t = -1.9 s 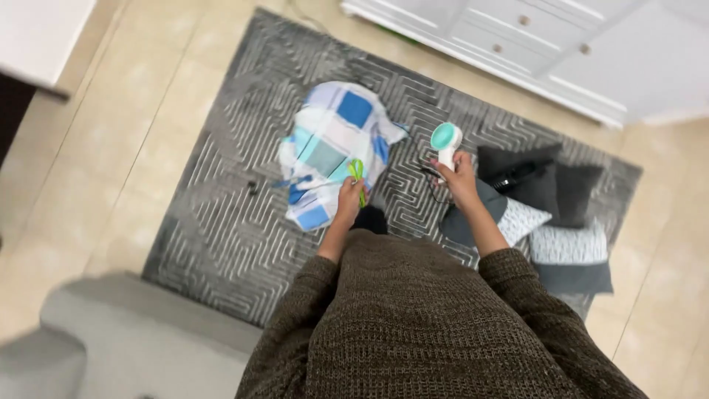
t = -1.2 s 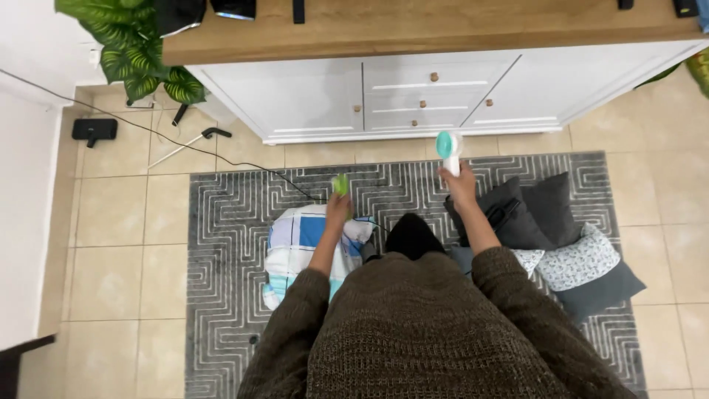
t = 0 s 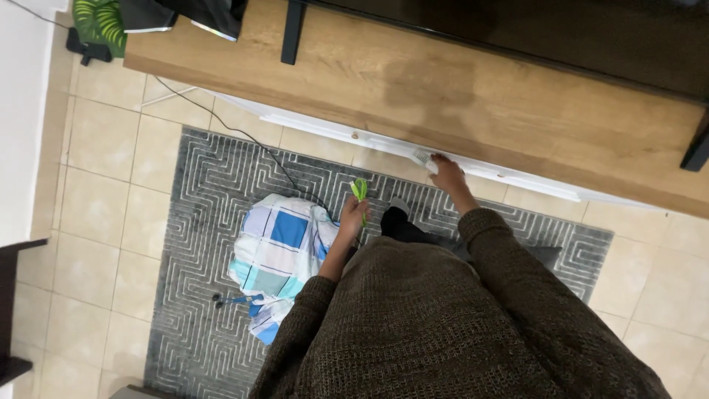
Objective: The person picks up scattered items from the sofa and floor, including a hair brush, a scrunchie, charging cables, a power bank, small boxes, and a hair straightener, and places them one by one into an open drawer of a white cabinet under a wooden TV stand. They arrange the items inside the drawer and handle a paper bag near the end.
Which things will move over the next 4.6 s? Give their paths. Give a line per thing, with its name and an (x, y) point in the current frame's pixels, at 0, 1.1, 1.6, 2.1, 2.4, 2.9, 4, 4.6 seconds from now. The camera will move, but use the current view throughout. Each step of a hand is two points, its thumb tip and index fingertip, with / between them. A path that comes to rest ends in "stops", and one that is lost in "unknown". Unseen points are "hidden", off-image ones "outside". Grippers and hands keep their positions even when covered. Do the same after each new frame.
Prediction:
white and teal handheld fan: (427, 161) (423, 200) (418, 197) (387, 167) (393, 143) (376, 139) stops
bundled green cable: (360, 194) (364, 181) (358, 182) (354, 178) (354, 177) (354, 175) (365, 177) (397, 169)
thin black band: hidden hidden hidden (407, 203) (395, 187) (389, 181) (392, 157) (391, 151)
white cabinet drawer: (427, 153) (434, 178) (427, 174) stops
left hand: (365, 199)/(366, 200) (361, 193)/(357, 183) (356, 193)/(351, 187) (357, 191)/(346, 180) (359, 190)/(352, 188) (359, 190)/(352, 186) (368, 192)/(362, 187) (396, 184)/(391, 172)
right hand: (426, 176)/(428, 151) (426, 214)/(437, 197) (421, 209)/(426, 199) (394, 174)/(398, 168) (391, 152)/(393, 153) (378, 150)/(383, 142) (404, 150)/(406, 149) (398, 172)/(393, 175)

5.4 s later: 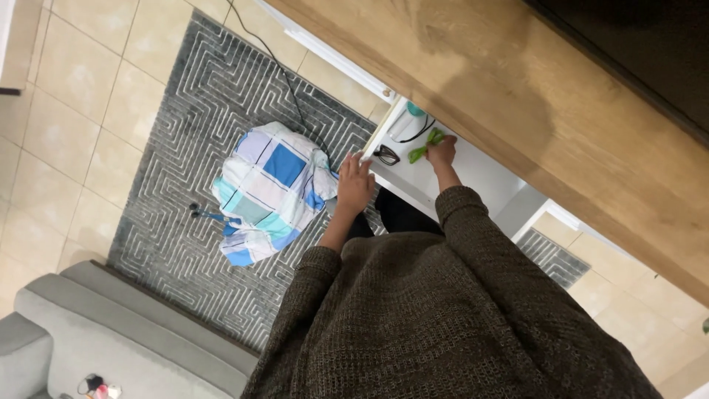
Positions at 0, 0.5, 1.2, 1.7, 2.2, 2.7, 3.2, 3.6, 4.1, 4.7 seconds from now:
bundled green cable: (427, 145) (407, 133) stops
white wall charger: (113, 391) (113, 391) (113, 391) (113, 391) (113, 391) (113, 391) (113, 391) (113, 391) (109, 392) outside
black charger with cord: (93, 382) (93, 382) (93, 382) (93, 382) (93, 382) (93, 382) (93, 382) (84, 381) (97, 370) outside
left hand: (371, 176)/(370, 159) (368, 177)/(366, 159) (272, 301)/(261, 293) (237, 395)/(234, 393) outside outside outside outside (102, 394)/(100, 393) outside
right hand: (427, 141)/(442, 134) (416, 140)/(434, 122) (273, 233)/(265, 229) (201, 382)/(198, 383) outside outside outside outside (84, 392)/(71, 395) outside

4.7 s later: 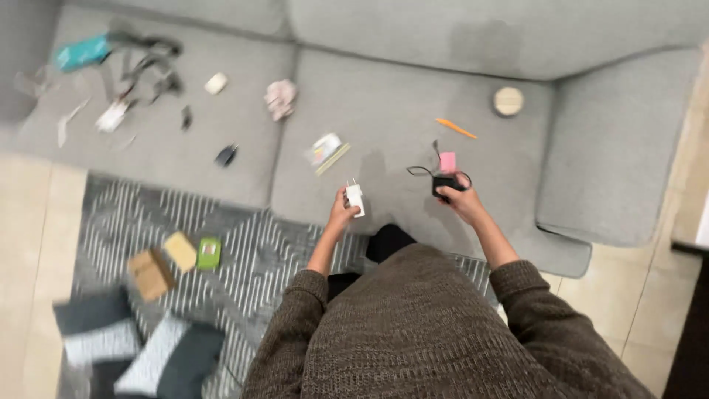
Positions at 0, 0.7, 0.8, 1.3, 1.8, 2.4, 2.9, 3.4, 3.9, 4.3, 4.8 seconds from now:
white wall charger: (354, 199) outside outside outside outside outside outside outside outside outside outside
black charger with cord: (445, 186) (175, 368) (166, 391) outside outside outside outside outside outside outside outside
left hand: (358, 208)/(347, 187) outside outside outside outside outside outside outside outside outside outside
right hand: (440, 189)/(444, 176) outside/(143, 395) outside outside outside outside outside outside outside outside outside

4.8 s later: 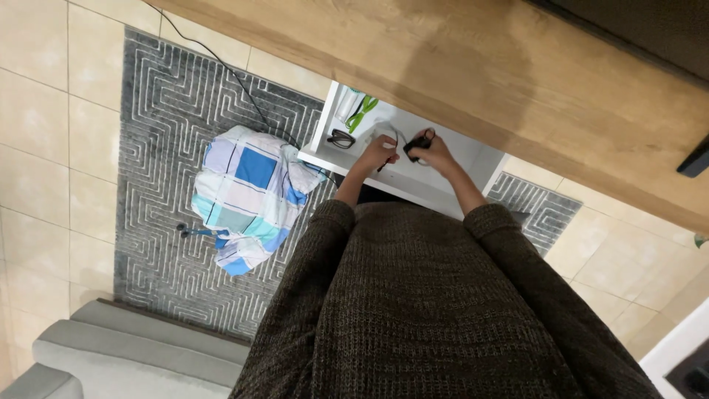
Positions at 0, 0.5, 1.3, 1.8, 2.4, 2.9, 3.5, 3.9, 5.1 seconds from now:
black charger with cord: (418, 146) (404, 159) (389, 164) (394, 163) (394, 158) (397, 131) stops
left hand: (398, 147)/(397, 143) (403, 143)/(400, 149) (386, 136)/(392, 130) (390, 158)/(397, 158) (383, 156)/(383, 149) (322, 224)/(314, 212) (310, 365)/(300, 362) outside outside
right hand: (409, 152)/(416, 139) (390, 161)/(408, 155) (399, 173)/(407, 142) (410, 167)/(407, 156) (404, 172)/(406, 158) (410, 157)/(408, 131) (295, 259)/(279, 257) (233, 377)/(230, 380) outside

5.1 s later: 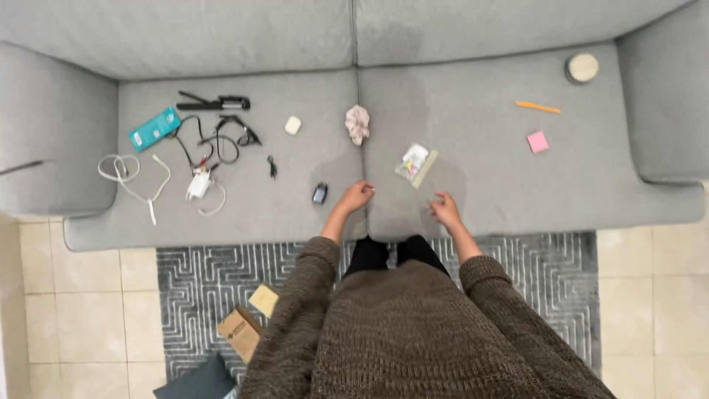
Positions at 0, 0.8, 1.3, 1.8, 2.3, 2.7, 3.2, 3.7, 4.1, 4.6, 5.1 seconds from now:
pink satin scrunchie: (357, 124) (360, 117) (378, 170) (442, 264) outside outside outside outside outside outside outside
clear zip bag of small items: (417, 164) (415, 150) (455, 200) (494, 336) outside outside outside outside outside outside outside
left hand: (376, 189)/(374, 184) (369, 126)/(364, 118) (367, 175)/(367, 174) (433, 262)/(440, 250) outside outside outside outside outside outside outside
right hand: (427, 199)/(433, 189) (417, 141)/(415, 137) (461, 200)/(461, 193) (502, 351)/(509, 345) outside outside outside outside outside outside outside

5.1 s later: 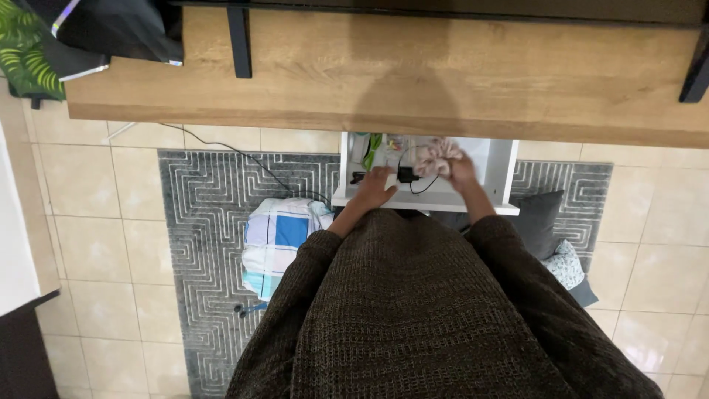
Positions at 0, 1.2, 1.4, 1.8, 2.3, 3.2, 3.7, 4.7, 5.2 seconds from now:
pink satin scrunchie: (436, 158) (433, 92) stops
small black plug adapter: outside outside outside outside outside outside outside outside (383, 356)
left hand: (398, 187)/(395, 168) (310, 338)/(301, 335) outside outside outside outside outside outside outside/(311, 395)
right hand: (442, 154)/(442, 142) (263, 300)/(244, 293) outside outside outside outside outside outside (373, 392)/(384, 372)

